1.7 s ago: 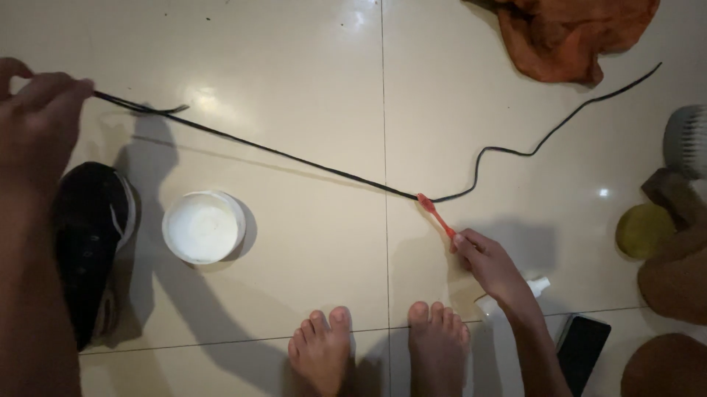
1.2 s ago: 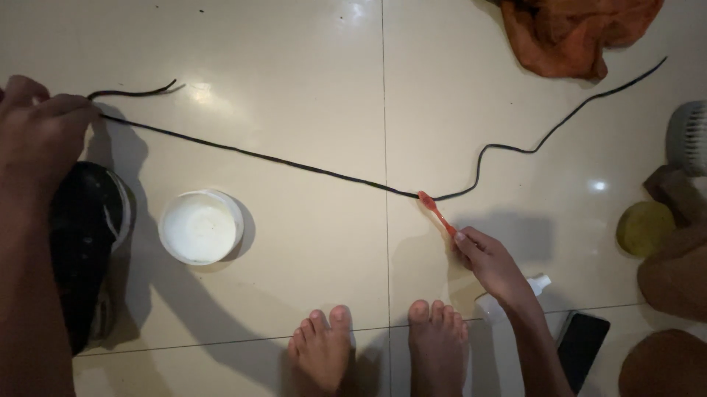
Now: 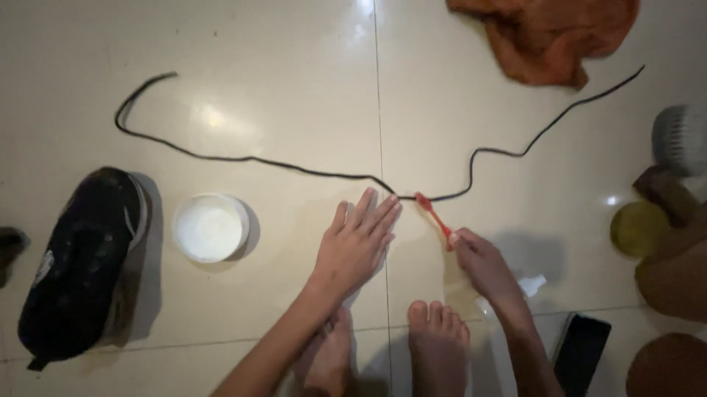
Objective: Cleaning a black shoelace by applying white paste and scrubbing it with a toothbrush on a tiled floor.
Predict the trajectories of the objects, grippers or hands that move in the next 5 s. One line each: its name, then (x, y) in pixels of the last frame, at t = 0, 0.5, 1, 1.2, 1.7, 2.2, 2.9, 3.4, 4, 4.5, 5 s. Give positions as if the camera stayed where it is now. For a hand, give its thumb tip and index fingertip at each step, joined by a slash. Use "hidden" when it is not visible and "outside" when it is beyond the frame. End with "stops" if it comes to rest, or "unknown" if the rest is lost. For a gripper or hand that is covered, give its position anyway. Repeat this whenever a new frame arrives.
black shoelace: (380, 183) (375, 183) (375, 200) (375, 204) (374, 205) stops
red toothbrush: (440, 221) (454, 219) (445, 217) (449, 217) (459, 212) (425, 219) (455, 204) (440, 208) (444, 210) (472, 198) (420, 217)
left hand: (393, 234)/(401, 204) (394, 223)/(393, 190) (393, 236)/(387, 202) (398, 241)/(388, 204) (394, 240)/(386, 206) (393, 238)/(382, 204) (392, 237)/(381, 203) (388, 234)/(385, 205) (385, 235)/(383, 207) stops
right hand: (452, 236)/(446, 250) (468, 233)/(460, 245) (454, 238)/(449, 245) (461, 241)/(455, 227) (471, 236)/(465, 228) (442, 253)/(433, 235) (467, 240)/(464, 216) (427, 301)/(425, 309) (454, 245)/(445, 218) (478, 225)/(471, 210) (437, 248)/(430, 230)

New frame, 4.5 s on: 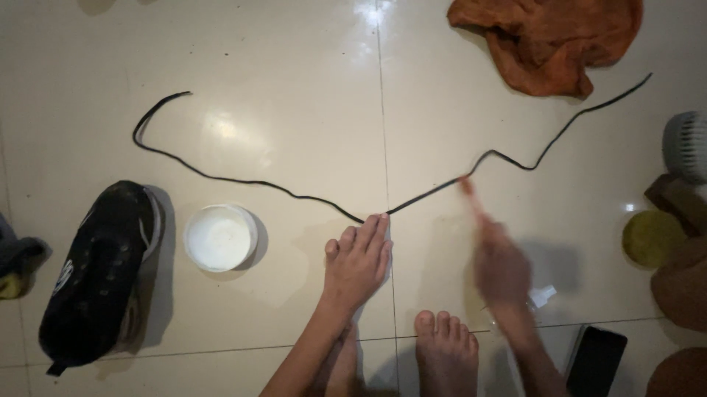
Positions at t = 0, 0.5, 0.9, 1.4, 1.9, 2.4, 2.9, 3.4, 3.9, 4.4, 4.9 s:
red toothbrush: (477, 207) (425, 226) (459, 206) (418, 229) (421, 231) (428, 226) (460, 205) (444, 214) (432, 223) (434, 232) (459, 214)
right hand: (484, 234)/(476, 219) (442, 257)/(436, 239) (470, 232)/(468, 219) (436, 258)/(428, 241) (443, 265)/(433, 239) (443, 253)/(437, 241) (474, 229)/(468, 229) (458, 234)/(452, 229) (451, 247)/(440, 231) (451, 257)/(444, 238) (470, 246)/(466, 229)

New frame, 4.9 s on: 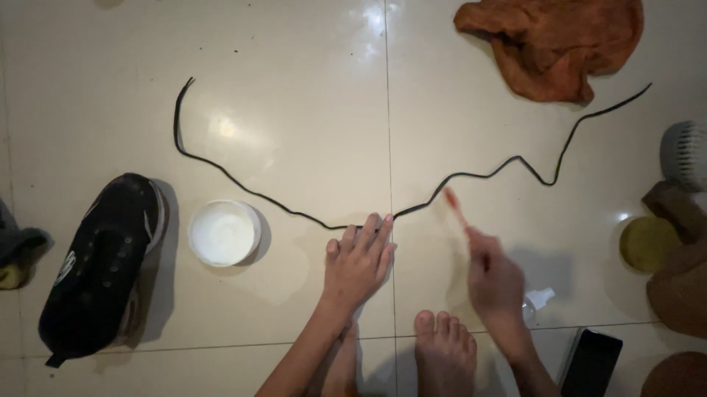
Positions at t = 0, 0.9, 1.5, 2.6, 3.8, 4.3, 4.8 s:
red toothbrush: (461, 217) (422, 209) (419, 237) (461, 217) (452, 221) (426, 232) (433, 227)
left hand: (393, 247)/(392, 219) (394, 247)/(393, 220) (389, 244)/(388, 217) (392, 248)/(392, 220) (389, 244)/(388, 218) (395, 247)/(395, 223) (390, 257)/(391, 235)
right hand: (472, 249)/(468, 232) (439, 229)/(430, 222) (436, 266)/(428, 247) (470, 239)/(467, 230) (468, 246)/(461, 236) (440, 256)/(435, 249) (447, 250)/(441, 239)

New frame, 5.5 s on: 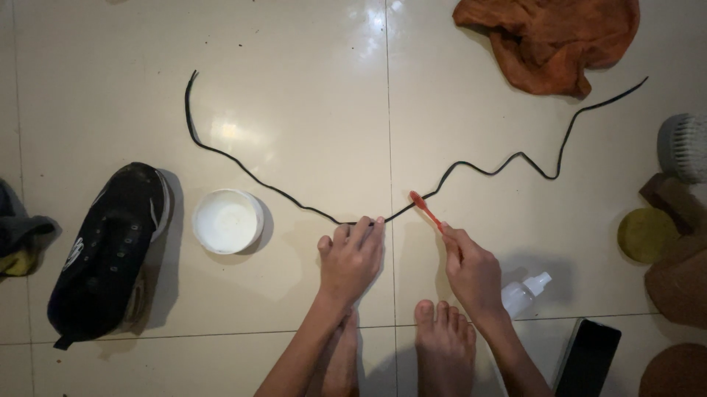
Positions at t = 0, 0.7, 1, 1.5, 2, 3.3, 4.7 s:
black shoelace: (380, 222) (380, 221) (385, 219) (382, 223) (384, 221) (379, 222) (335, 230)
red toothbrush: (434, 218) (433, 217) (433, 216) (433, 217) (433, 217) (433, 218) (230, 219)
left hand: (379, 239)/(382, 224) (357, 223)/(349, 226) (387, 236)/(380, 226) (372, 225)/(366, 222) (393, 233)/(401, 215) (361, 252)/(369, 230) (342, 259)/(341, 234)
right hand: (447, 240)/(441, 232) (445, 239)/(439, 230) (447, 239)/(441, 232) (446, 238)/(440, 231) (446, 236)/(440, 230) (444, 237)/(441, 234) (255, 213)/(242, 216)

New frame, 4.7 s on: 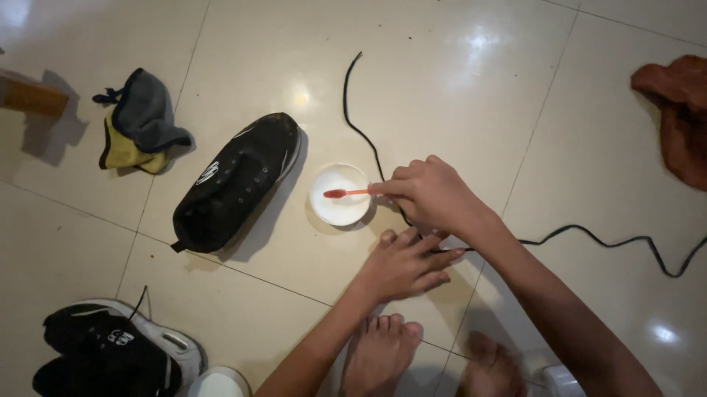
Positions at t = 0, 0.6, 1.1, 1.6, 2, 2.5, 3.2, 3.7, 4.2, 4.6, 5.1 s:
black shoelace: (475, 249) (523, 353) stops
red toothbrush: (365, 192) (382, 188) (398, 190) (454, 198) (649, 320) (678, 337) (664, 343) (678, 313) (659, 339) (629, 354) (613, 382)
white tub of paste: (340, 195) (358, 194) (380, 202) (400, 214) (510, 274) (568, 326) (589, 340) (586, 339) (569, 320) (520, 293) (518, 330)
left hand: (453, 275)/(461, 253) (376, 230)/(329, 169) (390, 246)/(358, 169) (405, 260)/(369, 196) (483, 371)/(436, 183) (511, 324)/(602, 241) (537, 271)/(662, 281) (532, 272)/(651, 276) (509, 256)/(627, 258) (466, 336)/(506, 202) outside/(484, 293)
right hand: (390, 196)/(375, 193) (410, 192)/(396, 188) (427, 191)/(419, 188) (495, 205)/(479, 193) outside/(655, 294) outside outside/(684, 327) outside outside/(700, 318) outside/(686, 364) outside

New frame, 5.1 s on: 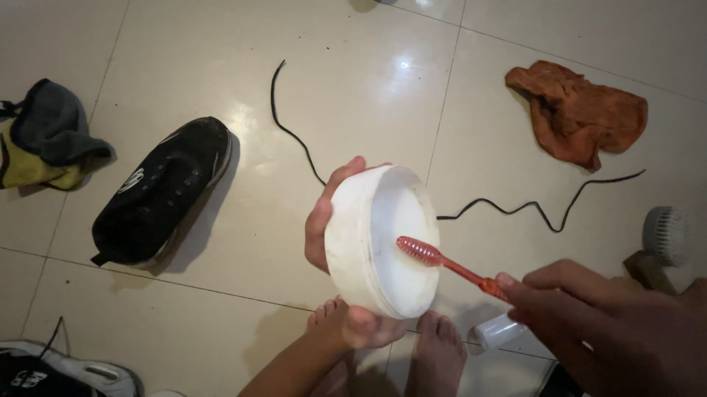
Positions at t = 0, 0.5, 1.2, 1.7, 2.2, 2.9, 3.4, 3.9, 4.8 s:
black shoelace: (445, 217) (445, 217) (445, 217) (445, 217) (445, 217) (445, 217) (445, 217) (445, 217) (469, 165)
red toothbrush: (475, 278) (470, 320) (483, 303) (488, 296) (483, 318) (501, 269) (504, 259) (460, 263) (467, 239)
white tub of paste: (383, 241) (386, 250) (401, 259) (407, 265) (399, 254) (394, 210) (298, 197) (289, 200) (289, 200)
left hand: (355, 305)/(329, 199) (381, 336)/(331, 248) (377, 341)/(342, 246) (362, 321)/(337, 225) (342, 297)/(325, 203) (325, 214)/(359, 150) (255, 195)/(277, 179) (261, 214)/(224, 203) (414, 245)/(420, 229)
right hand: (518, 319)/(496, 283) (539, 370)/(495, 324) (531, 333)/(505, 300) (529, 322)/(511, 296) (526, 363)/(511, 336) (561, 288)/(526, 277) (540, 291)/(525, 280) (467, 283)/(466, 269) (470, 262)/(472, 247)

